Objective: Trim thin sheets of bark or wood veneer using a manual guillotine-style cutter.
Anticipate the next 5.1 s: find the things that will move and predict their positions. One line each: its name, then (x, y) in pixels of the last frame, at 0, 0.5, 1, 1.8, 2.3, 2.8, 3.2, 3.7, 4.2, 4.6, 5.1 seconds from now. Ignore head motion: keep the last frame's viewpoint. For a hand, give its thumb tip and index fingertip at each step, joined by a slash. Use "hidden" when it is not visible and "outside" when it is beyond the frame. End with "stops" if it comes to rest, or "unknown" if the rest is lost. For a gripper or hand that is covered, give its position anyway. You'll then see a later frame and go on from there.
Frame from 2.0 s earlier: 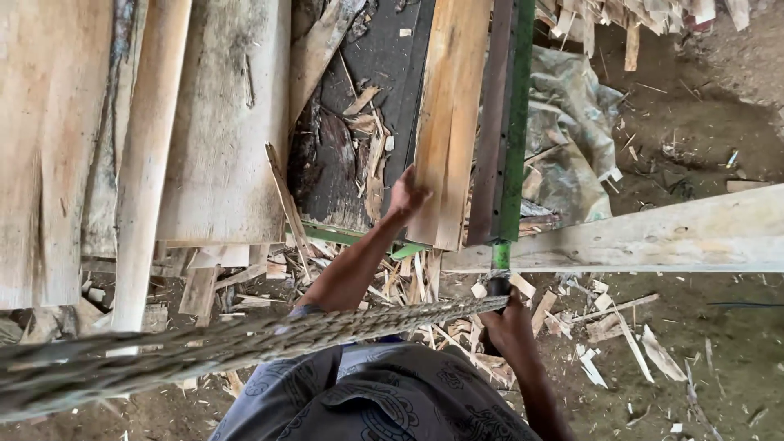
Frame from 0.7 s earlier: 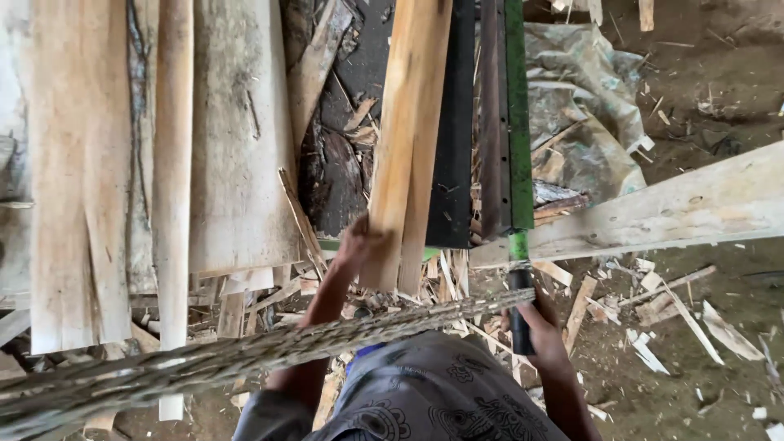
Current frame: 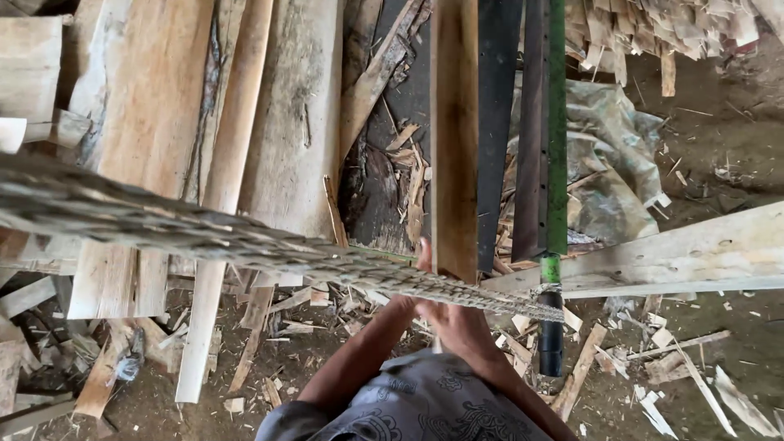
green cutter blade arm with black handle: (545, 141) (545, 141) (545, 141) (545, 141) (545, 141) (545, 141) (545, 141) (545, 141) (578, 153) (570, 153) (544, 172)
tan split veneer sheet: (454, 147) (445, 171) (431, 175) (166, 175) hidden hidden hidden hidden hidden hidden hidden
narrow veneer strip: (228, 165) (228, 165) (228, 165) (228, 165) (228, 165) (226, 140) (326, 123) (504, 151) (504, 154) (510, 157) (505, 171)
left hand: (426, 249)/(437, 245) (411, 231)/(433, 235) (425, 245)/(428, 254) (193, 212)/(204, 205) (266, 243)/(220, 219) (249, 282)/(220, 268) (332, 229)/(337, 230) (466, 269)/(462, 260) (465, 290)/(469, 277) (483, 275)/(485, 254) (476, 272)/(482, 245)
right hand: (418, 305)/(430, 280) (451, 319)/(451, 307) (447, 326)/(444, 313) (428, 295)/(417, 291) (401, 298)/(397, 295) (399, 295)/(395, 291) (401, 298)/(396, 288) (466, 304)/(467, 294) (593, 319)/(559, 310) (549, 332)/(560, 301) (521, 335)/(536, 316)

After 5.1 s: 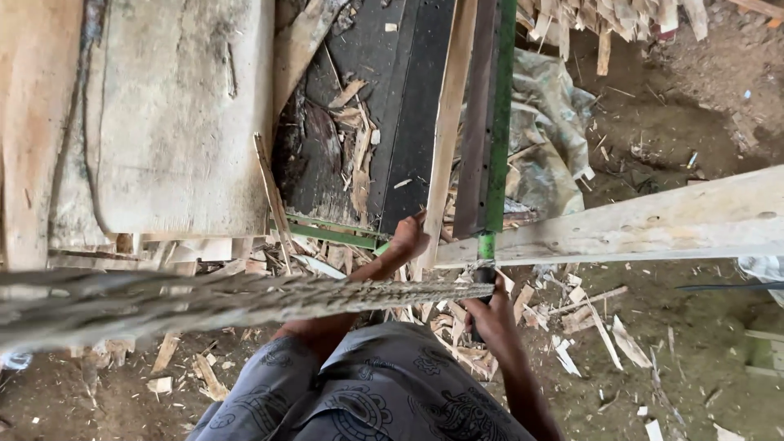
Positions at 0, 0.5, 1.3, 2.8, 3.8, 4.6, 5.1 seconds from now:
green cutter blade arm with black handle: (490, 129) (491, 138) (487, 139) (520, 102) (479, 138) (467, 139) (459, 146)
narrow veneer strip: (448, 129) (456, 132) (460, 125) (454, 115) (428, 143) (427, 138) (426, 131)
left hand: (421, 235)/(426, 208) (436, 220)/(437, 194) (436, 214)/(432, 195) (410, 248)/(403, 228) (422, 241)/(416, 212) (424, 214)/(415, 187) (423, 212)/(417, 184)
right hand: (465, 299)/(479, 278) (466, 293)/(480, 272) (450, 284)/(468, 265) (480, 293)/(483, 272) (472, 297)/(482, 278) (459, 290)/(473, 269) (445, 282)/(453, 267)

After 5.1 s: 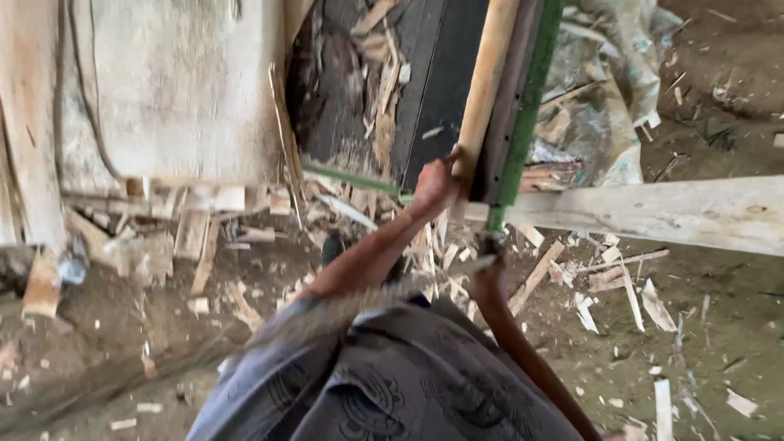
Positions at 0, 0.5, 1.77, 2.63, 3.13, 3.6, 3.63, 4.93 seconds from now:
green cutter blade arm with black handle: (521, 110) (575, 89) (537, 37) (557, 56) (575, 29) (582, 45) stops
narrow veneer strip: (484, 92) (457, 62) outside hidden hidden hidden hidden hidden
wide orange-tan veneer sheet with cracked end: (27, 104) (27, 104) (27, 104) outside outside (131, 17) (140, 21) (263, 8)
left hand: (462, 177)/(458, 143) (424, 179)/(414, 163) outside (49, 226)/(38, 264) (37, 234)/(44, 235) (272, 238)/(280, 236) (275, 239)/(282, 239) (322, 138)/(320, 123)
right hand: (479, 255)/(490, 239) (487, 272)/(504, 252) (533, 235)/(539, 228) (534, 256)/(534, 246) (535, 253)/(540, 240) unknown

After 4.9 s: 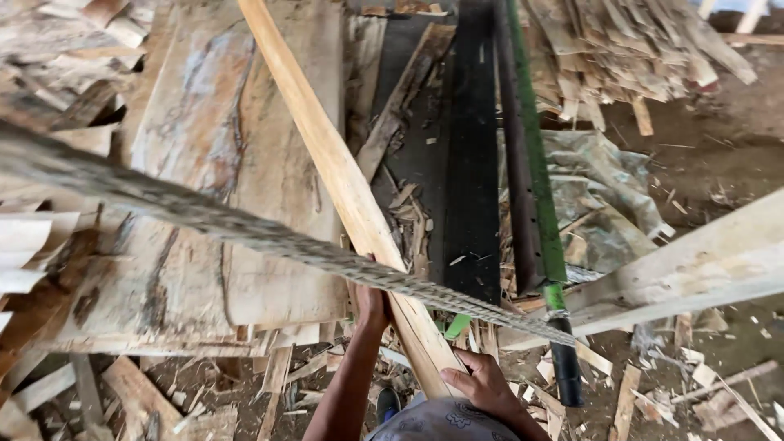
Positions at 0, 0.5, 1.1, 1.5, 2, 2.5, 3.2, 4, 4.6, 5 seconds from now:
green cutter blade arm with black handle: (528, 165) (528, 165) (528, 165) (524, 188) (526, 193) (507, 191) (502, 187) (501, 191) (497, 198) (501, 204)
wide orange-tan veneer sheet with cracked end: (343, 184) (451, 190) (447, 201) (438, 208) (449, 217) (447, 220) (456, 209) stops
left hand: (372, 263)/(369, 257) (406, 268)/(430, 275) (429, 337)/(427, 330) (412, 330)/(420, 332) (425, 346)/(413, 318) (422, 334)/(413, 328) (426, 329)/(422, 324) (434, 305)/(437, 297) (434, 274)/(438, 271) (435, 263)/(437, 263)
right hand: (443, 371)/(439, 352) (423, 370)/(432, 339) (492, 385)/(486, 370) (565, 359)/(536, 353) (531, 369)/(534, 343) (536, 369)/(544, 336) (536, 372)/(547, 340) (531, 369)/(541, 340) (529, 378)/(543, 348) (528, 375)/(542, 348)

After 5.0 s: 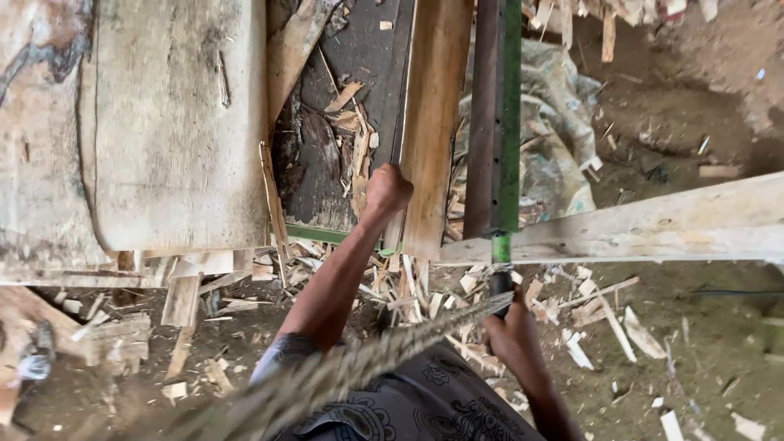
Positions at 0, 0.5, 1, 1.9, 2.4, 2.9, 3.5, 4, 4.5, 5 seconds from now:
green cutter blade arm with black handle: (497, 129) (477, 132) (508, 120) (519, 99) (524, 107) (527, 107) (510, 128) (514, 137) (508, 137) (493, 151)
wide orange-tan veneer sheet with cracked end: (434, 123) (426, 125) (399, 126) (416, 48) (429, 119) (427, 114) (423, 130) (430, 139) (431, 128) (439, 133)
left hand: (396, 183)/(398, 181) (391, 183)/(390, 182) (369, 230)/(340, 200) (407, 196)/(409, 184) (376, 226)/(369, 220) (375, 245)/(362, 220) (387, 237)/(367, 206) (396, 228)/(386, 206) (403, 180)/(388, 150) (406, 176)/(386, 146)
right hand: (485, 313)/(502, 285) (454, 295)/(465, 278) (484, 311)/(491, 287) (483, 302)/(501, 274) (484, 302)/(497, 273) (499, 311)/(513, 273) (493, 314)/(505, 281) (500, 318)/(512, 285) (496, 307)/(511, 278) (462, 296)/(474, 284)

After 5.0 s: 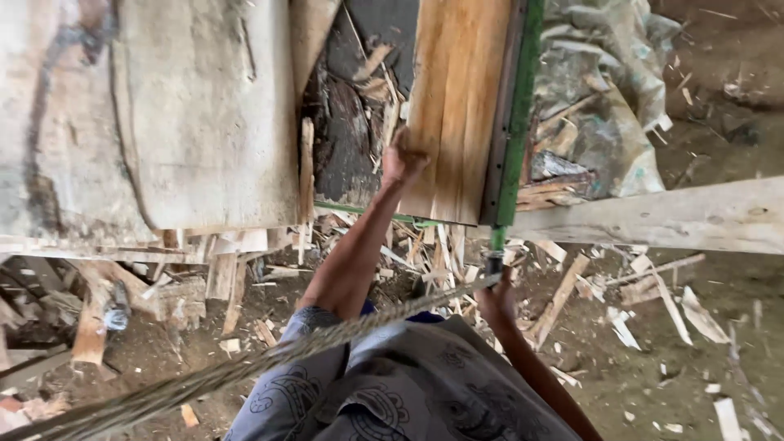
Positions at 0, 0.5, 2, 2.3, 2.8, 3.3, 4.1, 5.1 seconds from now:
green cutter blade arm with black handle: (514, 123) (528, 85) (498, 89) stops
wide orange-tan veneer sheet with cracked end: (457, 104) (418, 105) (412, 85) (351, 60) (3, 138) hidden hidden hidden
pale veneer sheet with dark bark streak: (37, 49) (37, 49) (37, 49) (37, 49) (37, 49) (37, 49) (58, 74) (58, 42)
left hand: (423, 152)/(401, 121) (378, 217)/(376, 211) (391, 197)/(392, 202) (348, 198)/(349, 186) outside (190, 220)/(133, 211) (103, 211)/(60, 234) (16, 214)/(18, 222)
right hand: (481, 277)/(494, 264) (526, 294)/(523, 270) (445, 282)/(448, 267) (435, 260)/(431, 249) (265, 188)/(257, 157) (343, 253)/(339, 245) (352, 244)/(351, 235) (359, 251)/(359, 243)

